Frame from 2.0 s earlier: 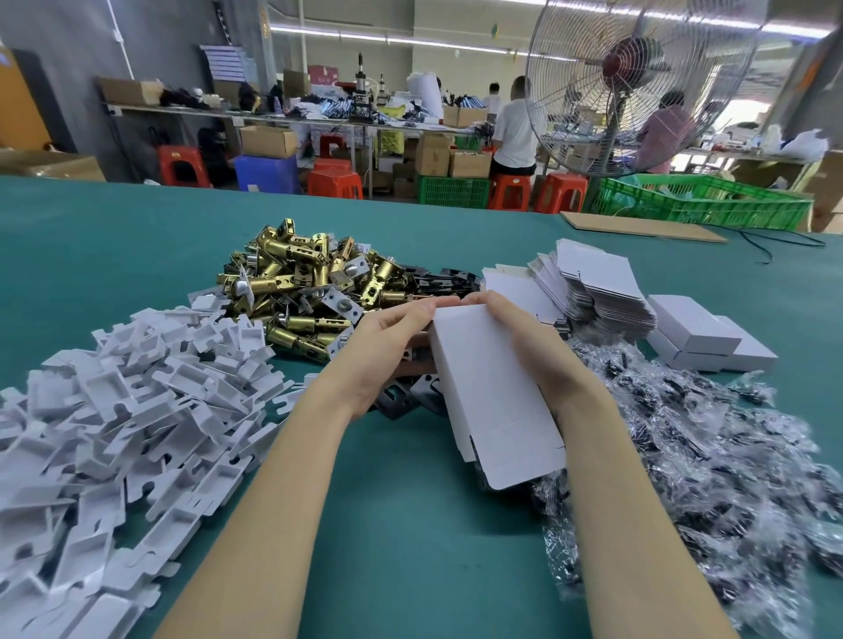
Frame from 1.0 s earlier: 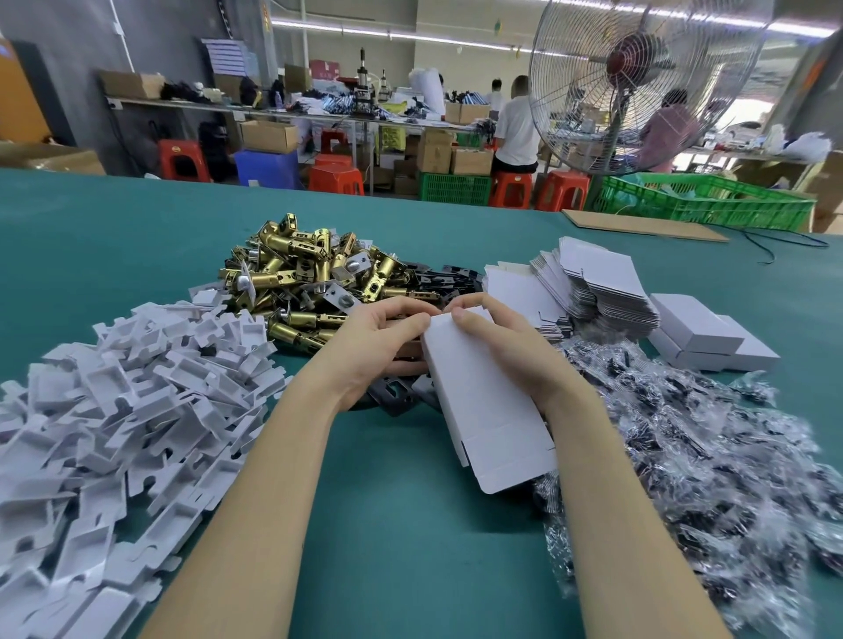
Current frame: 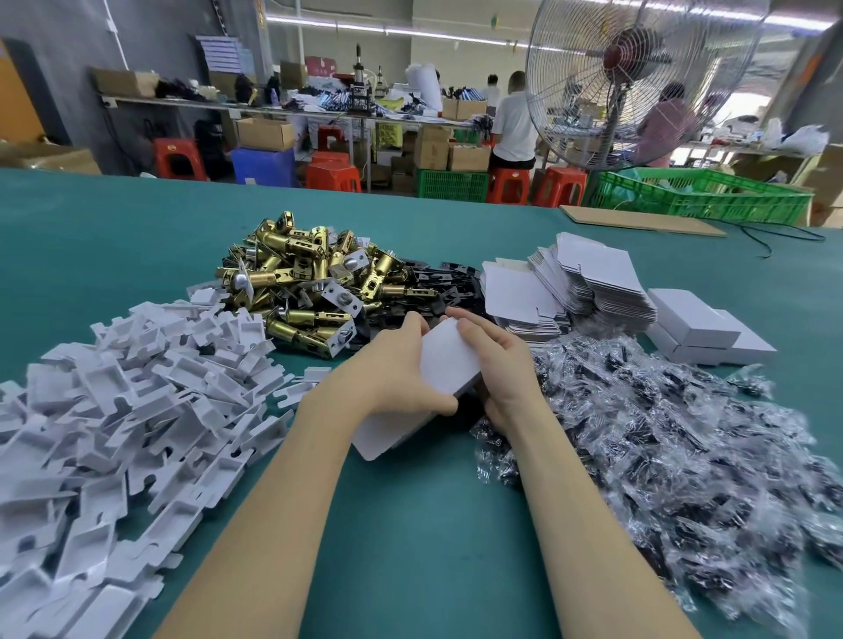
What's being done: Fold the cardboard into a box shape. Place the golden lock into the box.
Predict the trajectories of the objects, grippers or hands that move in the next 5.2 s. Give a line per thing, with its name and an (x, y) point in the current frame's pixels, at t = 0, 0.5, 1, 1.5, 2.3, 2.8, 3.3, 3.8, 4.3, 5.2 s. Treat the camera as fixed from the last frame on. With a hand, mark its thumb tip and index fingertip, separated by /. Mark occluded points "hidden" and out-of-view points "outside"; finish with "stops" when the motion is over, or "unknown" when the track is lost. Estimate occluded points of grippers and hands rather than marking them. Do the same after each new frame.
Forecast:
white cardboard box: (432, 375) (418, 377) (403, 370) (411, 308) (433, 340) (458, 356) (436, 330) (427, 344) (427, 345) (409, 357)
left hand: (451, 404)/(428, 341) (439, 397)/(412, 347) (422, 395)/(406, 338) (411, 339)/(349, 253) (415, 346)/(410, 322) (463, 348)/(432, 322) (433, 334)/(418, 316) (435, 396)/(435, 369) (439, 390)/(431, 365) (407, 391)/(401, 368)
right hand: (455, 324)/(445, 315) (437, 324)/(418, 313) (429, 330)/(418, 305) (459, 324)/(463, 298) (448, 310)/(467, 283) (470, 294)/(431, 298) (445, 311)/(454, 287) (442, 329)/(424, 299) (436, 325)/(419, 302) (321, 329)/(324, 317)

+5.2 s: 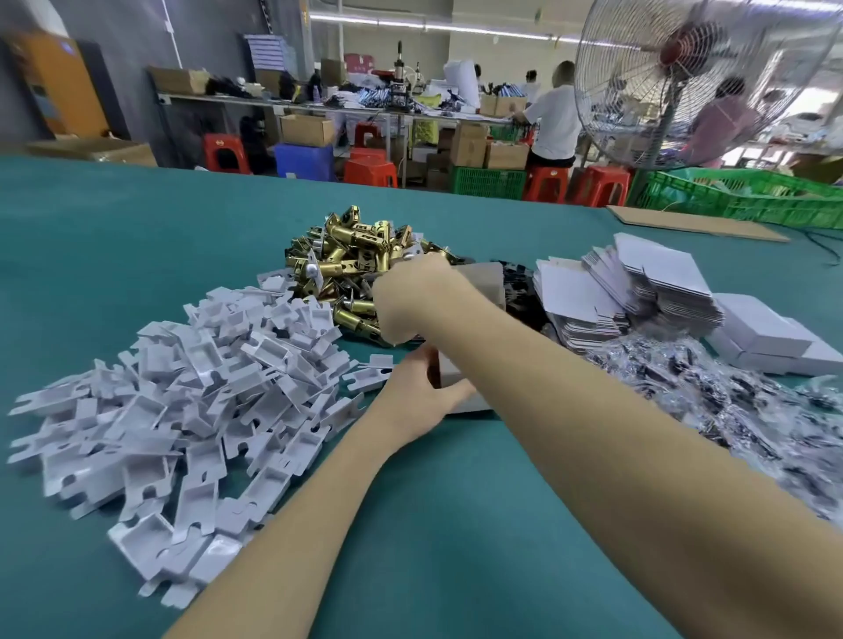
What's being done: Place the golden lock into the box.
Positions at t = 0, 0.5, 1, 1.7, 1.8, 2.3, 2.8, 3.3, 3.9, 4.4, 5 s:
white cardboard box: (472, 349) (477, 354) (481, 358) (477, 353) (478, 354) (479, 364) (480, 368) (480, 369) (480, 374) (483, 369) (485, 366)
golden lock latch: hidden hidden (419, 291) (473, 209) (475, 217) (493, 275) (505, 284) (477, 301) (465, 334) hidden hidden

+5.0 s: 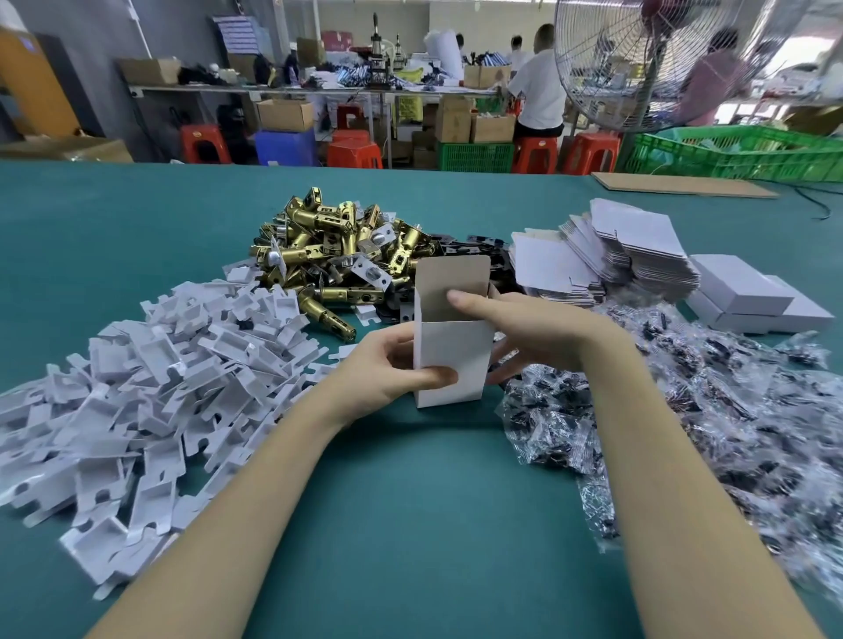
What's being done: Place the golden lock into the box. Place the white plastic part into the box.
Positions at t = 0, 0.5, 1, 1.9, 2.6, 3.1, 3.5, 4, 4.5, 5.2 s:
white cardboard box: (452, 345) (446, 345) (430, 350) (427, 360) (422, 346) (430, 350) (426, 358) (453, 364) (439, 362) (428, 348)
white plastic part: (346, 352) (354, 351) (361, 350) (399, 248) hidden hidden (477, 331) (483, 299) (493, 245) hidden
left hand: (453, 375)/(463, 334) (404, 358)/(411, 314) (360, 346)/(373, 342) (380, 258)/(386, 247) (391, 262)/(401, 257) (432, 361)/(445, 316) (420, 408)/(442, 354) (422, 401)/(434, 375) (435, 411)/(431, 373) (444, 364)/(436, 361)
right hand: (444, 298)/(435, 321) (456, 351)/(443, 341) (440, 354)/(426, 345) (408, 290)/(420, 243) (420, 279)/(423, 258) (448, 238)/(427, 274) (449, 263)/(433, 309) (496, 312)/(485, 292) (505, 232)/(499, 215) (439, 288)/(409, 292)

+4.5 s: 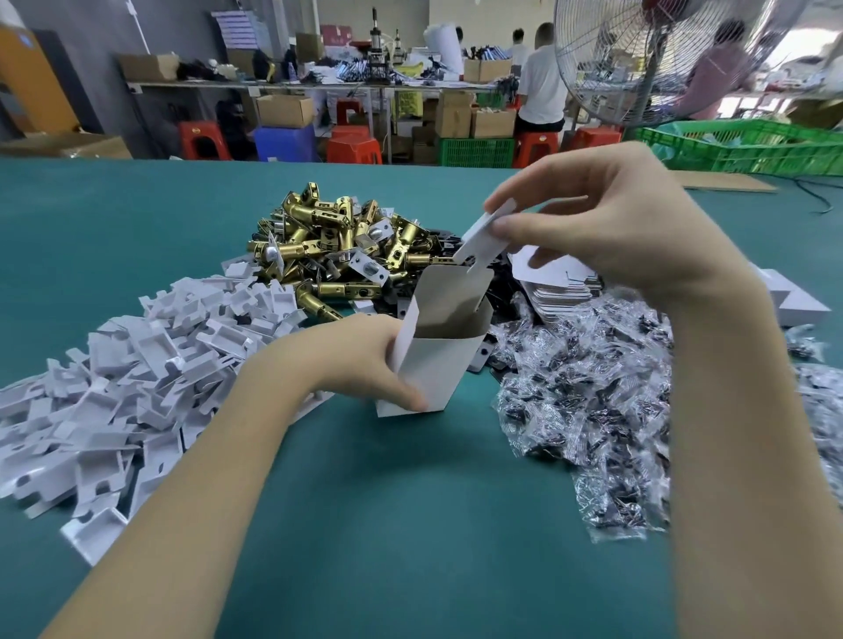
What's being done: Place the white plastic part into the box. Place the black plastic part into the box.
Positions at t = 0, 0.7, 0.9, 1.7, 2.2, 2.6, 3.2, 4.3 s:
white cardboard box: (435, 356) (423, 342) (423, 340) (415, 331) (419, 335) (422, 336) (421, 341) (419, 345)
black plastic plate: (482, 353) (482, 353) (482, 353) (464, 350) (482, 319) (459, 236) (428, 286) hidden
left hand: (430, 404)/(427, 367) (438, 357)/(432, 354) (437, 353)/(434, 350) (419, 385)/(419, 336) (422, 389)/(426, 331) (421, 392)/(426, 336) (422, 392)/(428, 339) (420, 397)/(428, 354)
right hand: (498, 225)/(491, 208) (434, 282)/(404, 285) (448, 273)/(407, 284) (468, 355)/(468, 334) (481, 308)/(484, 302) (478, 220)/(463, 215) (433, 269)/(419, 276) (410, 325)/(411, 329)

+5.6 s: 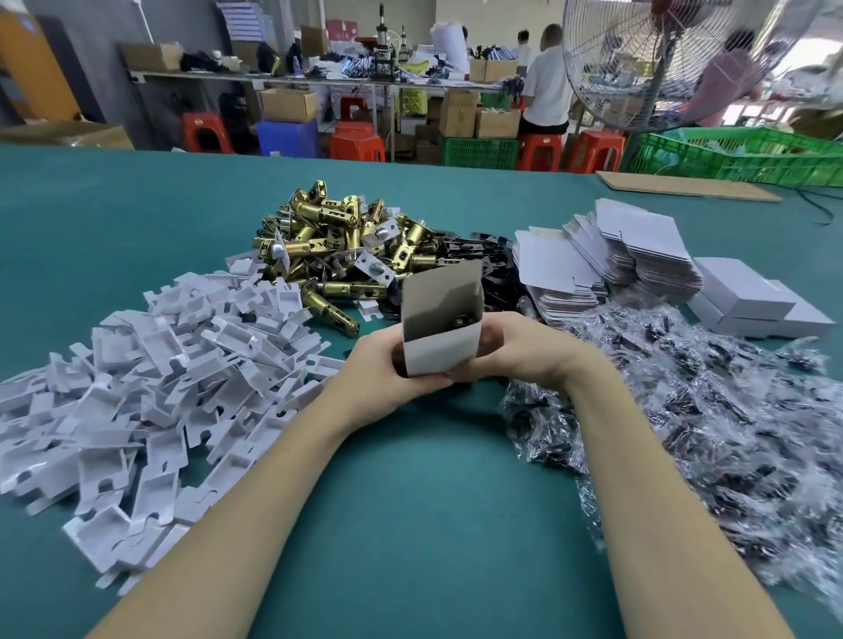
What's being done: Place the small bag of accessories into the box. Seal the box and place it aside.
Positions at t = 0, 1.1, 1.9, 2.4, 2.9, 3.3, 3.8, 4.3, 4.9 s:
left hand: (449, 380)/(448, 334) (460, 384)/(456, 323) (433, 288)/(437, 276) (425, 277)/(417, 277) (423, 286)/(444, 271) (450, 289)/(448, 296) (444, 284)/(454, 281) (444, 276)/(459, 275) (444, 289)/(461, 281)
right hand: (454, 377)/(441, 347) (469, 294)/(447, 303) (466, 296)/(447, 298) (465, 287)/(449, 298) (465, 296)/(448, 301) (471, 290)/(454, 297) (482, 283)/(449, 293) (437, 285)/(429, 290) (478, 273)/(455, 275)

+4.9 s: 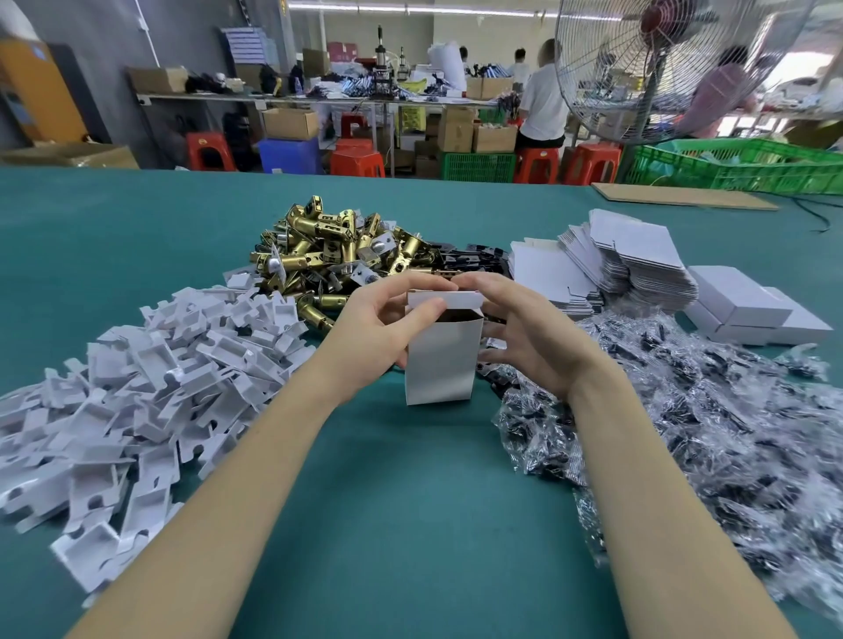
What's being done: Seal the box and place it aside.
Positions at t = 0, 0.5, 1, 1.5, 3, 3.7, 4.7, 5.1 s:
white cardboard box: (443, 350) (441, 353) (441, 358) (440, 358) (437, 320) (429, 329) (413, 315) (450, 287)
left hand: (436, 300)/(452, 292) (432, 302)/(453, 297) (432, 313)/(447, 304) (442, 323)/(453, 306) (425, 334)/(433, 334) (415, 321)/(432, 332) (417, 326)/(396, 308) (422, 310)/(425, 301)
right hand: (469, 284)/(447, 286) (471, 301)/(458, 289) (473, 320)/(457, 300) (466, 321)/(459, 310) (452, 375)/(466, 269) (429, 369)/(431, 308) (415, 354)/(436, 275) (431, 314)/(456, 273)

